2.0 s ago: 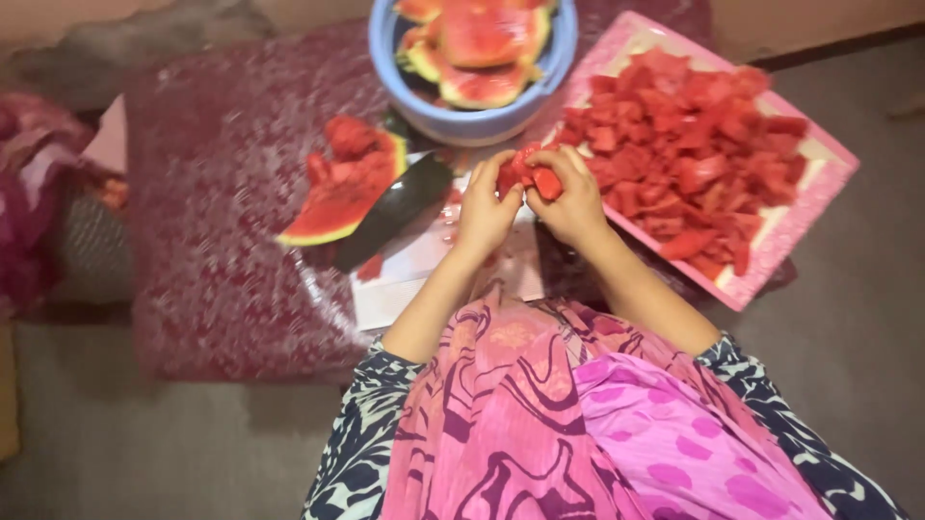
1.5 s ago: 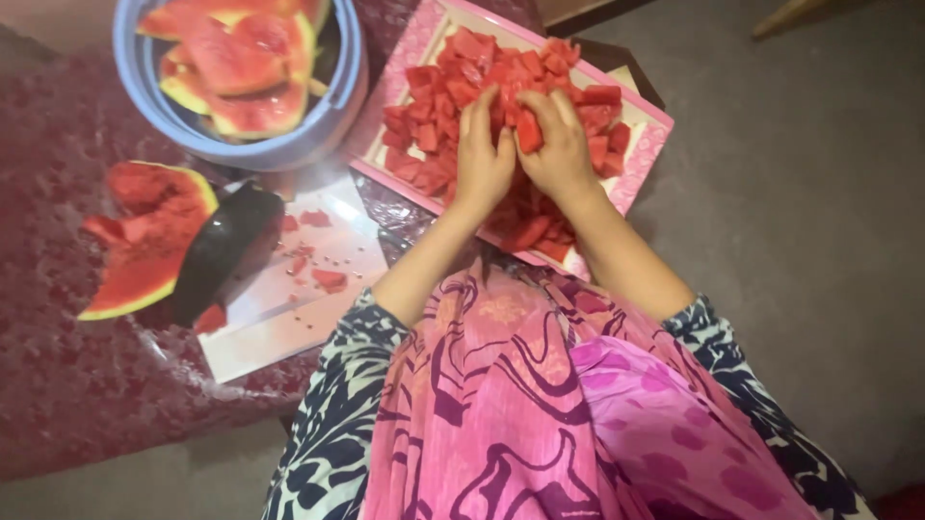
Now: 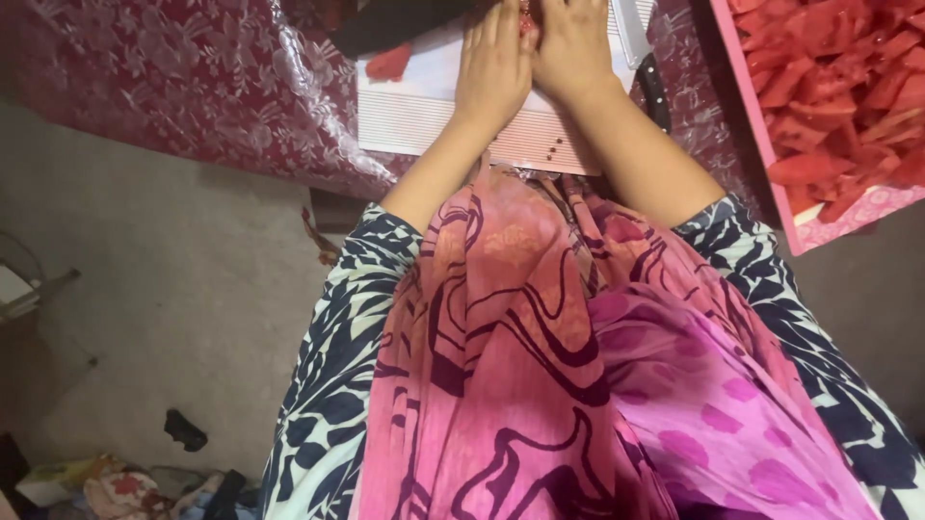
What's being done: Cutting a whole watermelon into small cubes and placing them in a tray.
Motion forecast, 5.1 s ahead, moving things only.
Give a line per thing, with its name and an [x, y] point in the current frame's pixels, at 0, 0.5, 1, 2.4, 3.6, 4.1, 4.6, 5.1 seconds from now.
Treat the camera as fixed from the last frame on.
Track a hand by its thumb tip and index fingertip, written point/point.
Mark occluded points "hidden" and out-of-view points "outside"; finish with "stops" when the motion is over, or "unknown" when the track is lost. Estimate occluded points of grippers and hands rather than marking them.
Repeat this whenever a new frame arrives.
small handful of watermelon bits: [528, 23] [533, 29] [538, 35] outside hidden hidden hidden hidden
flat red watermelon piece: [387, 64] [387, 64] [387, 64] [387, 64] [387, 64] [533, 64] [649, 33] outside
left hand: [529, 37]/outside [528, 40]/outside [520, 48]/[522, 3] outside outside [516, 68]/[520, 36] [579, 69]/[584, 21] [648, 43]/outside

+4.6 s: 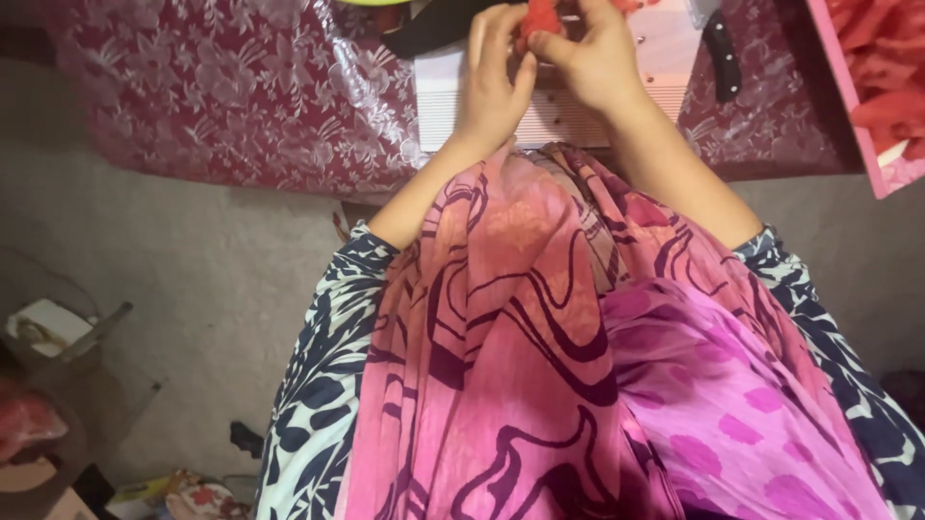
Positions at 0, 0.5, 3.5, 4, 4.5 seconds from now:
flat red watermelon piece: [541, 19] outside hidden hidden hidden
watermelon slice with dark green rind: [434, 25] [434, 25] [525, 111] [532, 124] [532, 132]
black-handled knife: [715, 32] [715, 32] hidden hidden [617, 40]
left hand: [528, 58]/[523, 11] [581, 27]/outside [520, 48]/[558, 57] [534, 53]/[578, 57] [536, 54]/[570, 56]
right hand: [532, 37]/[541, 2] [596, 3]/outside unknown

